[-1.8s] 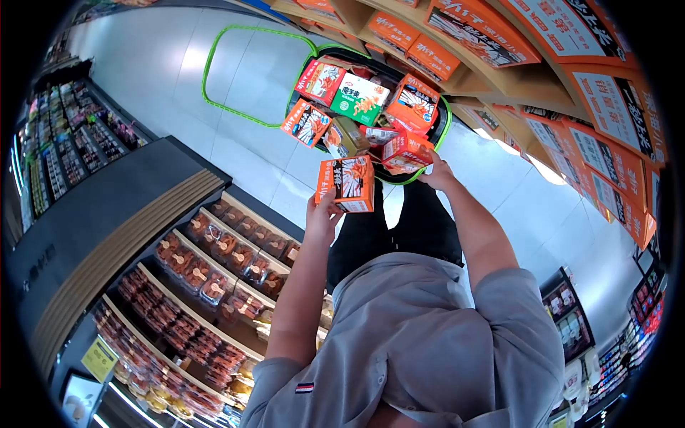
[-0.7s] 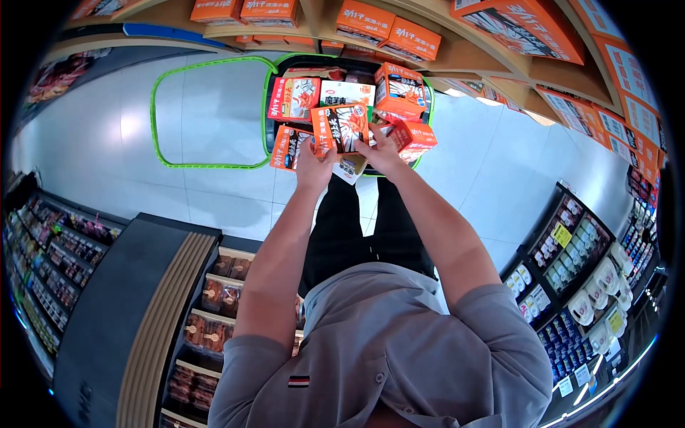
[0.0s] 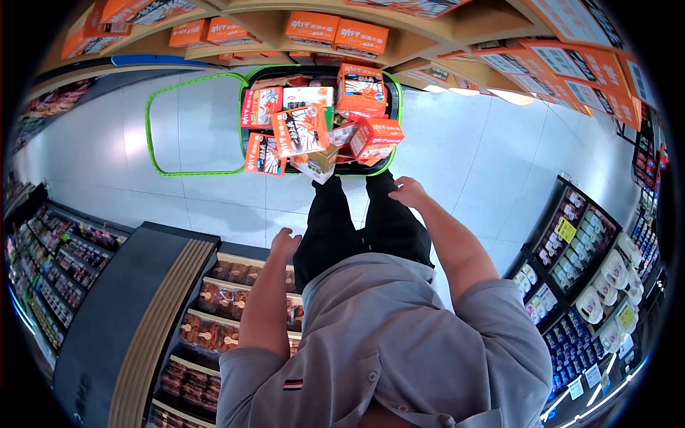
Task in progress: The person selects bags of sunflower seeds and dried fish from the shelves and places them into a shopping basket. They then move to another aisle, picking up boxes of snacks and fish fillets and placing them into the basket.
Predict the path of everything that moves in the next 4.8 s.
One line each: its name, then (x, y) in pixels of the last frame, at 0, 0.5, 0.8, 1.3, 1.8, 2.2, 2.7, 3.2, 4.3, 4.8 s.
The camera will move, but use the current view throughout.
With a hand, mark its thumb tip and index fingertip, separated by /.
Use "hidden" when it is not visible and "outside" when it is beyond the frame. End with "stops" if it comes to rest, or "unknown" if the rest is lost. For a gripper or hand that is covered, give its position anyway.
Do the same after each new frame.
orange snack box with blue top: (362, 90) (362, 90) (362, 90) (359, 85) (360, 89) (358, 84) (367, 176) (491, 193) hidden hidden
left hand: (301, 233)/(290, 227) (393, 217)/(381, 207) (355, 222)/(342, 217) (337, 238)/(328, 236) (316, 242)/(309, 240) (323, 233)/(316, 230) (345, 196)/(330, 167) (507, 230)/(483, 196) unknown
right hand: (389, 196)/(396, 184) (417, 180)/(419, 167) (410, 154)/(417, 140) (338, 95)/(371, 76) (341, 92)/(378, 77) (342, 93)/(378, 73) (378, 229)/(402, 158) (514, 263)/(541, 200) unknown

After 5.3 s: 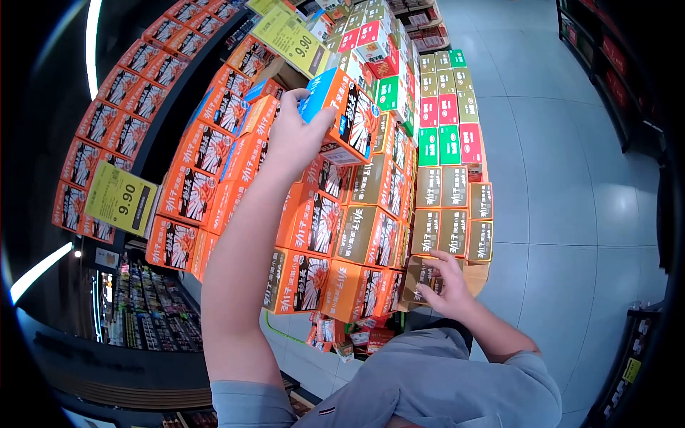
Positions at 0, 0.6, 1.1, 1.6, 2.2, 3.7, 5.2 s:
orange dried fish snack box: (326, 331) (326, 331) (326, 331) (326, 331) (326, 331) (320, 332) (307, 339)
green and white snack box: (342, 313) (342, 313) (342, 313) (342, 313) (342, 313) (344, 319) (360, 372)
left hand: (331, 111)/(306, 99) (350, 109)/(324, 94) (366, 129)/(332, 107) (272, 295)/(270, 270) (330, 411)/(330, 412) (320, 336)/(326, 334) (321, 355)/(331, 354)
right hand: (422, 288)/(428, 263) (436, 277)/(442, 258) (430, 290)/(434, 273) (374, 358)/(371, 349) (354, 387)/(358, 381) (341, 316)/(351, 313) (359, 377)/(374, 369)

